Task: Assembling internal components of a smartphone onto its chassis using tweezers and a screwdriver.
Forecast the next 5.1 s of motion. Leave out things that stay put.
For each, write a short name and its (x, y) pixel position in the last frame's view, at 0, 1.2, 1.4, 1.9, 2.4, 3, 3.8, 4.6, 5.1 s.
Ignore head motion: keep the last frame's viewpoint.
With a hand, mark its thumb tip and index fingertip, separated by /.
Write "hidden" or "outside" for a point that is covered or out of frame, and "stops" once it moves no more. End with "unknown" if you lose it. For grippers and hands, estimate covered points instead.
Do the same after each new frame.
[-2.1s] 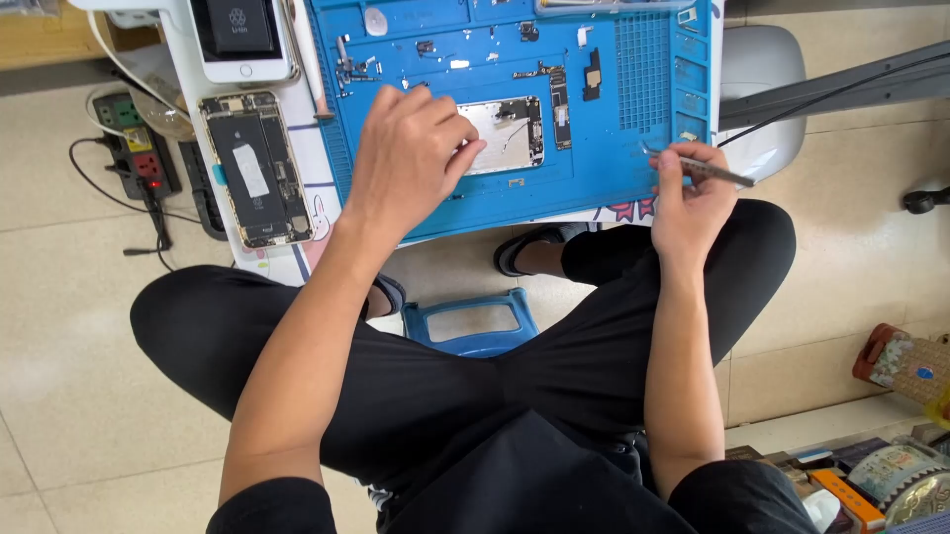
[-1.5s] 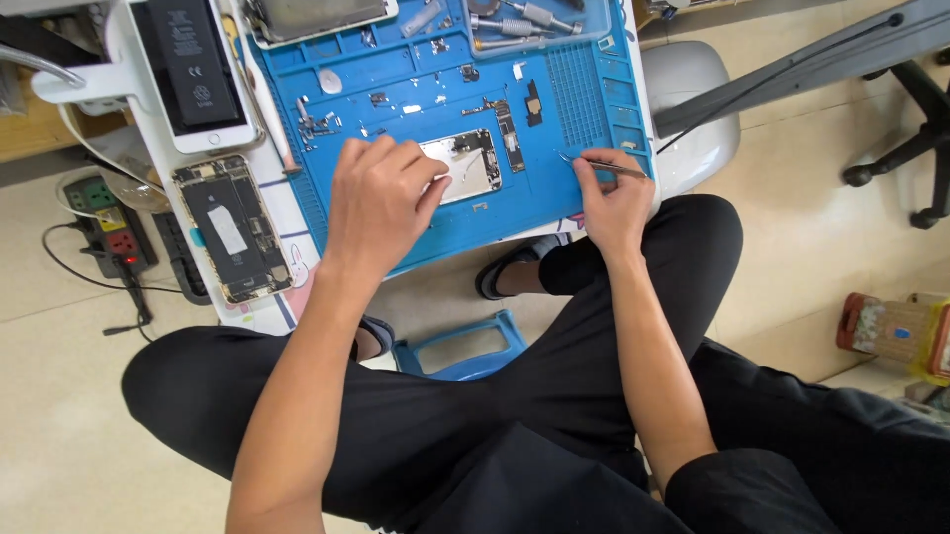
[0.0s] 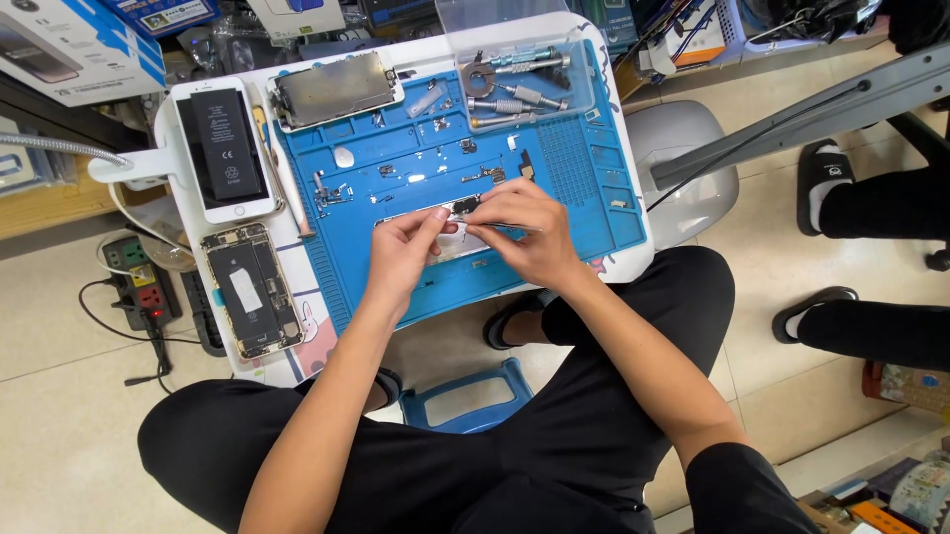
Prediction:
curved metal tweezers with perforated handle: (493, 225) (527, 233) (532, 238) (555, 274) (554, 271) (564, 269) (555, 195) (551, 210) (544, 244)
left hand: (444, 213)/(452, 211) (442, 221)/(443, 213) (442, 224)/(439, 217) (438, 245)/(436, 238) (455, 240)/(460, 241) (472, 242)/(468, 236) (463, 223)/(461, 216) (467, 220)/(464, 215) (471, 224)/(471, 216)
right hand: (467, 222)/(466, 225) (496, 223)/(492, 220) (500, 226)/(500, 220) (511, 256)/(511, 251) (515, 255)/(514, 246) (527, 254)/(525, 243) (514, 195)/(512, 186) (503, 206)/(508, 197) (494, 229)/(496, 232)

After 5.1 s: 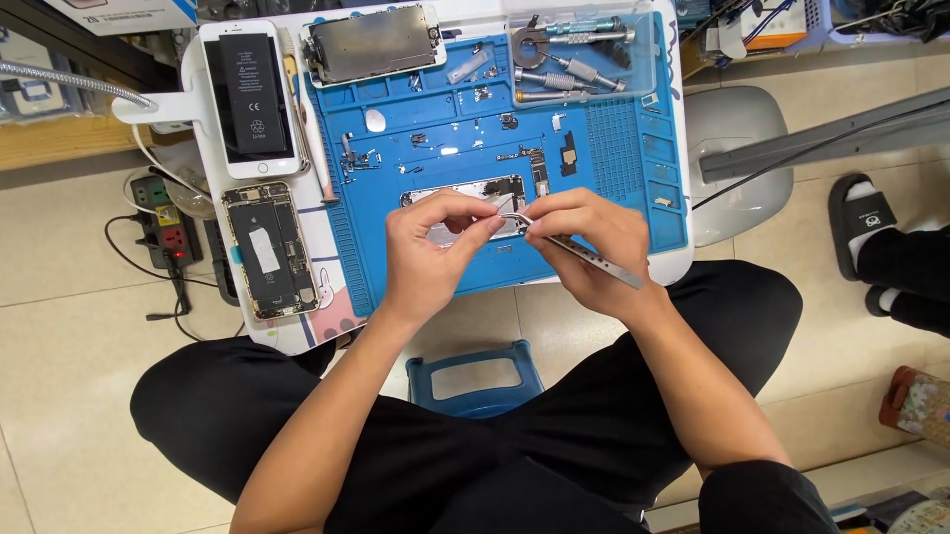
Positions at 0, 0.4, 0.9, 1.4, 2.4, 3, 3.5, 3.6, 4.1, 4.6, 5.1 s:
curved metal tweezers with perforated handle: (580, 252) (602, 230) (601, 227) (595, 223) (593, 225) (594, 224) (597, 219) (597, 215) (590, 204) (591, 208) (595, 211)
left hand: (502, 217)/(503, 210) (506, 221)/(505, 217) (512, 229)/(515, 226) (511, 235)/(520, 232) (514, 235)/(520, 235) (517, 236)/(523, 238) (523, 240)/(530, 242) (524, 240)/(531, 242) (517, 234)/(529, 235) (524, 243)/(532, 240) (523, 245)/(534, 242)
right hand: (527, 228)/(529, 233) (542, 224)/(546, 226) (546, 229)/(561, 228) (538, 230)/(553, 232) (541, 236)/(551, 232) (544, 236)/(551, 234) (547, 234)/(557, 232) (550, 230)/(559, 228) (548, 222)/(552, 219) (556, 225)/(557, 221) (555, 228)/(560, 225)

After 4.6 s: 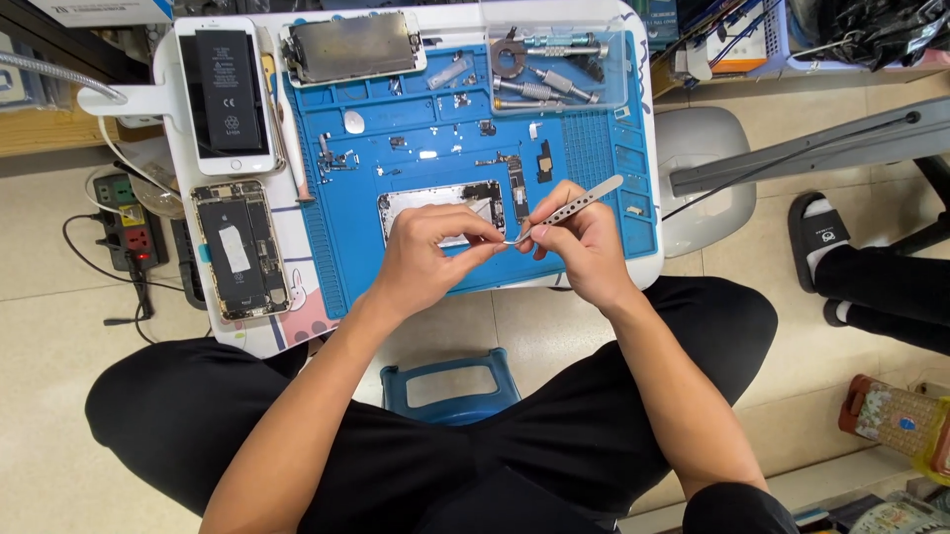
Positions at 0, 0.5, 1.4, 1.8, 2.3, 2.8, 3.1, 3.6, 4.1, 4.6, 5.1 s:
curved metal tweezers with perforated handle: (566, 211) (565, 216) (573, 205) (554, 189) (523, 190) (526, 179) (511, 185) stops
left hand: (500, 243)/(508, 240) (499, 245)/(509, 242) (490, 231)/(488, 203) (507, 243)/(494, 192) (495, 239)/(490, 190) (489, 228)/(483, 181) stops
right hand: (531, 227)/(533, 223) (531, 229)/(535, 227) (539, 209)/(544, 209) (528, 189)/(528, 189) (508, 189)/(507, 188) (513, 180)/(513, 177) (498, 185)/(496, 185) stops

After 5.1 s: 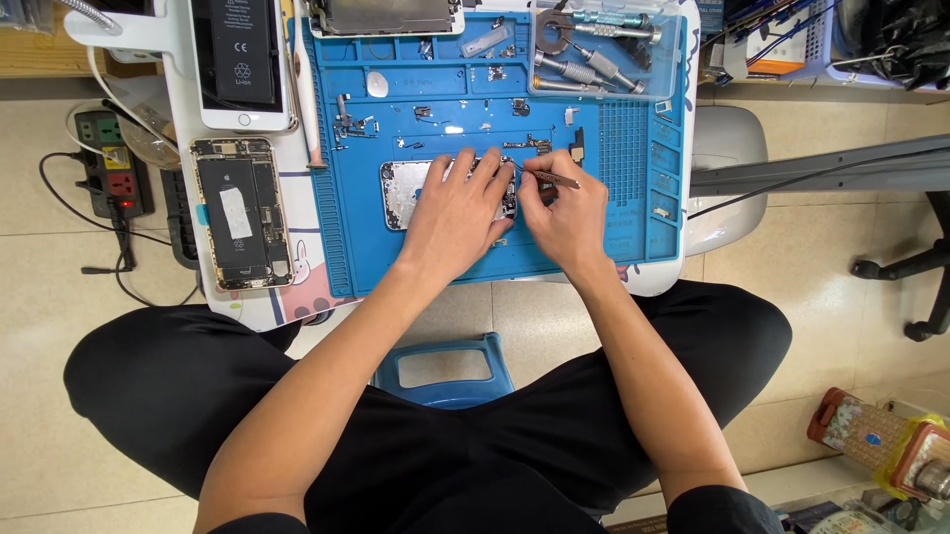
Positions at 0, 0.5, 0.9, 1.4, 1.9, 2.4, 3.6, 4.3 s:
curved metal tweezers with perforated handle: (548, 177) (675, 201) (657, 213) (633, 201) stops
silver precision screwdriver: (606, 67) (606, 67) (606, 67) (606, 67) (605, 65) (620, 91) (545, 138) (544, 140)
right hand: (528, 170)/(527, 170) (643, 165)/(630, 152) (640, 205)/(619, 185) (660, 189)/(638, 173) (604, 65)/(610, 52) (614, 101)/(616, 82) (530, 144)/(528, 134) (529, 144)/(525, 136)

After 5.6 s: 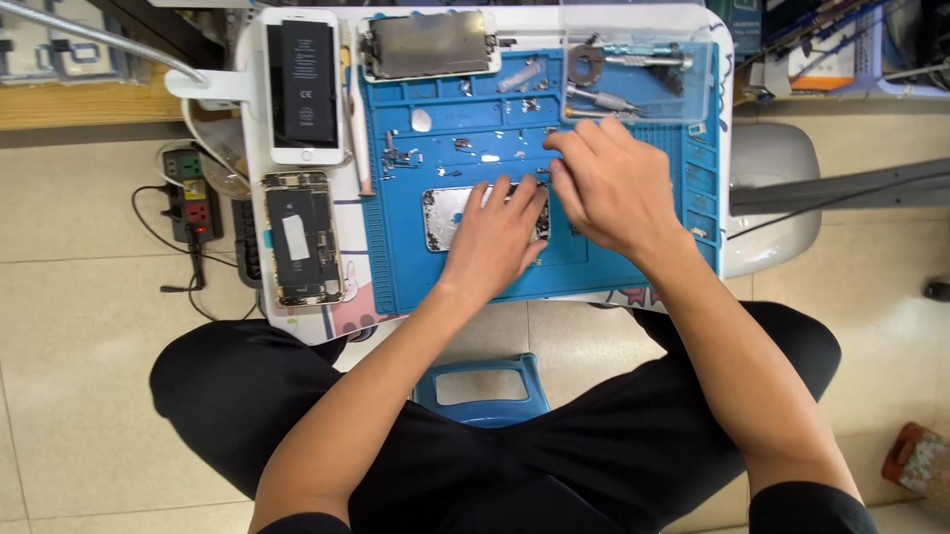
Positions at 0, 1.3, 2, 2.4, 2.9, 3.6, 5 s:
left hand: (543, 243)/(541, 193) (547, 241)/(539, 186) (542, 244)/(528, 188) (536, 241)/(532, 185) (542, 242)/(539, 185) (512, 242)/(525, 212) (125, 335)/(179, 358)
right hand: (552, 155)/(551, 150) (556, 157)/(549, 149) (555, 169)/(551, 141) (553, 163)/(558, 138) (681, 102)/(706, 87) (662, 113)/(691, 97) outside/(878, 254)

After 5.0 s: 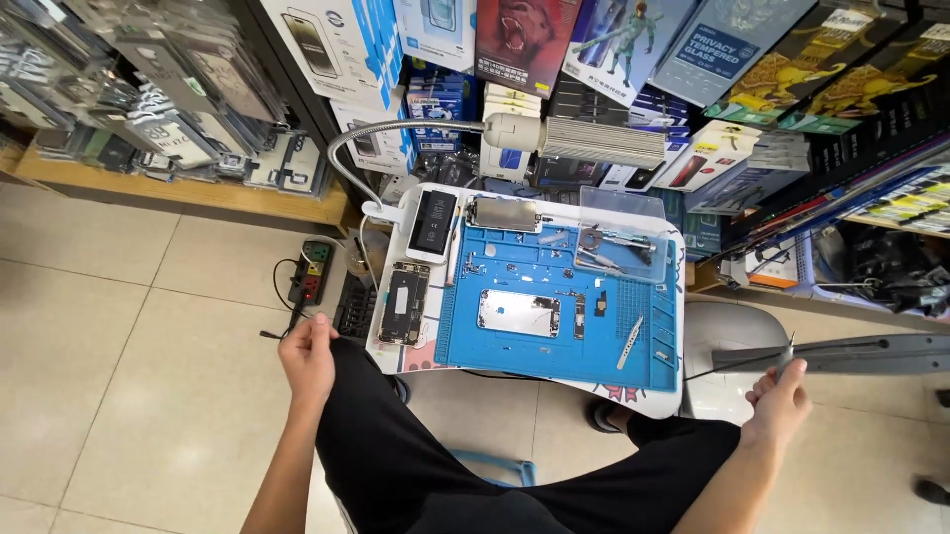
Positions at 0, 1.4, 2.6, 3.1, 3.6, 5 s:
silver precision screwdriver: (785, 359) (729, 333) (624, 250) (618, 255) (618, 271) (618, 271)
left hand: (318, 317)/(334, 340) outside (606, 405)/(641, 484) unknown
right hand: (802, 364)/(767, 376) (736, 333)/(713, 343) (614, 258)/(623, 256) (627, 263)/(624, 253) (647, 284)/(646, 277) (646, 301)/(643, 292)

